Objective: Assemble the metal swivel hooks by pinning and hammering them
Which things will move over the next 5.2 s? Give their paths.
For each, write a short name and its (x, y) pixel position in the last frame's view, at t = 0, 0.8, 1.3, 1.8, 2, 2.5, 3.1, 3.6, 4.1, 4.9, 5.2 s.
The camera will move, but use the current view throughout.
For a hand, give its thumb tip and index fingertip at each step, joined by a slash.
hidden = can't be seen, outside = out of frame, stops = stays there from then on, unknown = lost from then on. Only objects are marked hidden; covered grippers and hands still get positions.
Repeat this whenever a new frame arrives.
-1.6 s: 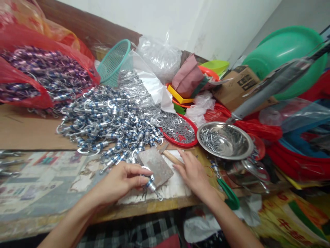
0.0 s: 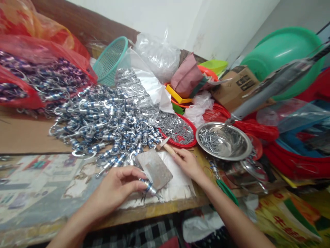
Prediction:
wooden-handled hammer: (183, 163) (187, 164) (187, 164) (187, 164) (187, 164) (187, 164) (187, 164) (187, 164) (185, 163) (189, 185) (183, 172)
blue and silver swivel hook: (148, 186) (153, 182) (150, 182) (148, 187) (149, 188) (147, 182) (146, 182) (147, 186) (145, 186) (141, 189) (84, 174)
left hand: (148, 184)/(148, 183) (147, 181)/(153, 183) (145, 182)/(150, 165) (146, 182)/(150, 184) (147, 181)/(148, 190) (150, 189)/(147, 169) (147, 182)/(144, 161) (148, 183)/(145, 158) (148, 182)/(145, 158) (144, 178)/(140, 155) unknown
right hand: (175, 153)/(171, 146) (181, 133)/(179, 133) (154, 171)/(152, 165) (156, 197)/(153, 185) (164, 197)/(150, 194) (160, 175)/(155, 172) (184, 136)/(180, 134) (143, 177)/(139, 177) (179, 163)/(178, 160) (186, 183)/(179, 167) (177, 161)/(173, 158)

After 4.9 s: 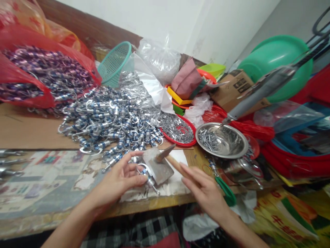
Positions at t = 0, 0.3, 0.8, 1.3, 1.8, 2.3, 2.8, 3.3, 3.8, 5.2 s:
wooden-handled hammer: (189, 176) (184, 167) (189, 171) stops
blue and silver swivel hook: (147, 177) (98, 165) (27, 148) stops
blue and silver swivel hook: hidden hidden hidden hidden (109, 177) (109, 180) (149, 173) (151, 173) (153, 178) (150, 176)
right hand: (186, 178)/(179, 162) (178, 159)/(174, 156) (172, 131)/(172, 131) (176, 133)/(172, 133) (168, 155)/(165, 153) (165, 161)/(161, 161) (155, 169)/(147, 173) (155, 178)/(150, 172) (167, 181)/(154, 181) (171, 142)/(168, 143)

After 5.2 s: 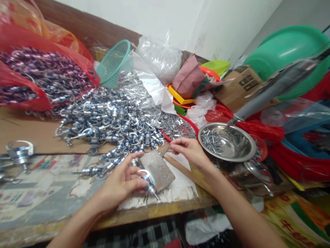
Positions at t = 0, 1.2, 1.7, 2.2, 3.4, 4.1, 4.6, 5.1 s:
wooden-handled hammer: (190, 174) (190, 174) (190, 177) (199, 184) (190, 171) stops
left hand: (150, 180)/(143, 155) (148, 181)/(144, 168) (149, 181)/(143, 168) (150, 181)/(138, 170) (149, 181)/(154, 179) (150, 184)/(156, 180) (150, 184)/(154, 189) (154, 190)/(150, 168)
right hand: (172, 144)/(169, 145) (147, 190)/(145, 187) (180, 167)/(174, 158) (191, 186)/(181, 167) (183, 135)/(177, 134) (160, 179)/(156, 185) (166, 195)/(155, 192) (158, 189)/(153, 187)

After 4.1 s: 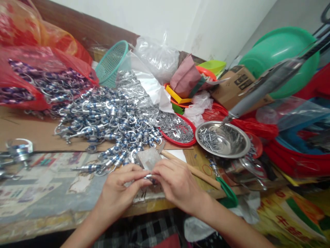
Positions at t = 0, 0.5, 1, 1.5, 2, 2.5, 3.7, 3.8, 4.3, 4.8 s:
left hand: (147, 179)/(154, 175) (148, 178)/(152, 183) (151, 184)/(148, 165) (149, 177)/(146, 155) stops
right hand: (157, 174)/(154, 179) (163, 188)/(152, 186) (155, 183)/(151, 182) (177, 133)/(172, 127) (180, 134)/(178, 136) (154, 162)/(149, 161) (149, 170)/(143, 168) (151, 172)/(145, 175) (148, 174)/(143, 176) (149, 173)/(147, 176)

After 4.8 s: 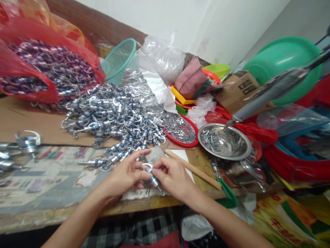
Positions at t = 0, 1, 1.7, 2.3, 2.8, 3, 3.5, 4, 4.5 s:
wooden-handled hammer: (189, 167) (196, 166) (188, 161) (191, 169) stops
blue and silver swivel hook: (152, 178) (152, 176) (155, 177) (157, 175) (158, 174) (157, 174) (157, 176) (158, 174) (153, 171)
left hand: (155, 175)/(152, 152) (156, 174)/(151, 151) (154, 174)/(152, 173) (151, 173)/(157, 171) (153, 174)/(154, 160) (153, 173)/(155, 159) (153, 174)/(156, 175) (155, 173)/(157, 177) (157, 174)/(149, 155)
right hand: (155, 170)/(153, 173) (190, 168)/(186, 153) (178, 160)/(174, 151) (181, 136)/(178, 136) (173, 144)/(168, 144) (162, 169)/(155, 168) (162, 186)/(159, 177) (170, 189)/(160, 183) (159, 175)/(158, 174)

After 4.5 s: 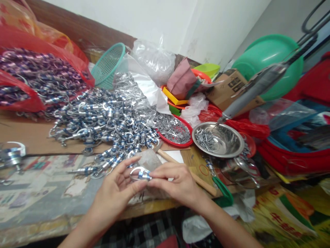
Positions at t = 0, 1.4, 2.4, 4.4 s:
blue and silver swivel hook: (143, 175) (142, 180) (143, 180) outside
left hand: (147, 179)/(140, 159) (144, 182)/(141, 156) (144, 181)/(142, 158) (90, 170)/(93, 163)
right hand: (149, 179)/(148, 178) (148, 174)/(149, 176) (157, 179)/(147, 177) (173, 140)/(172, 135)

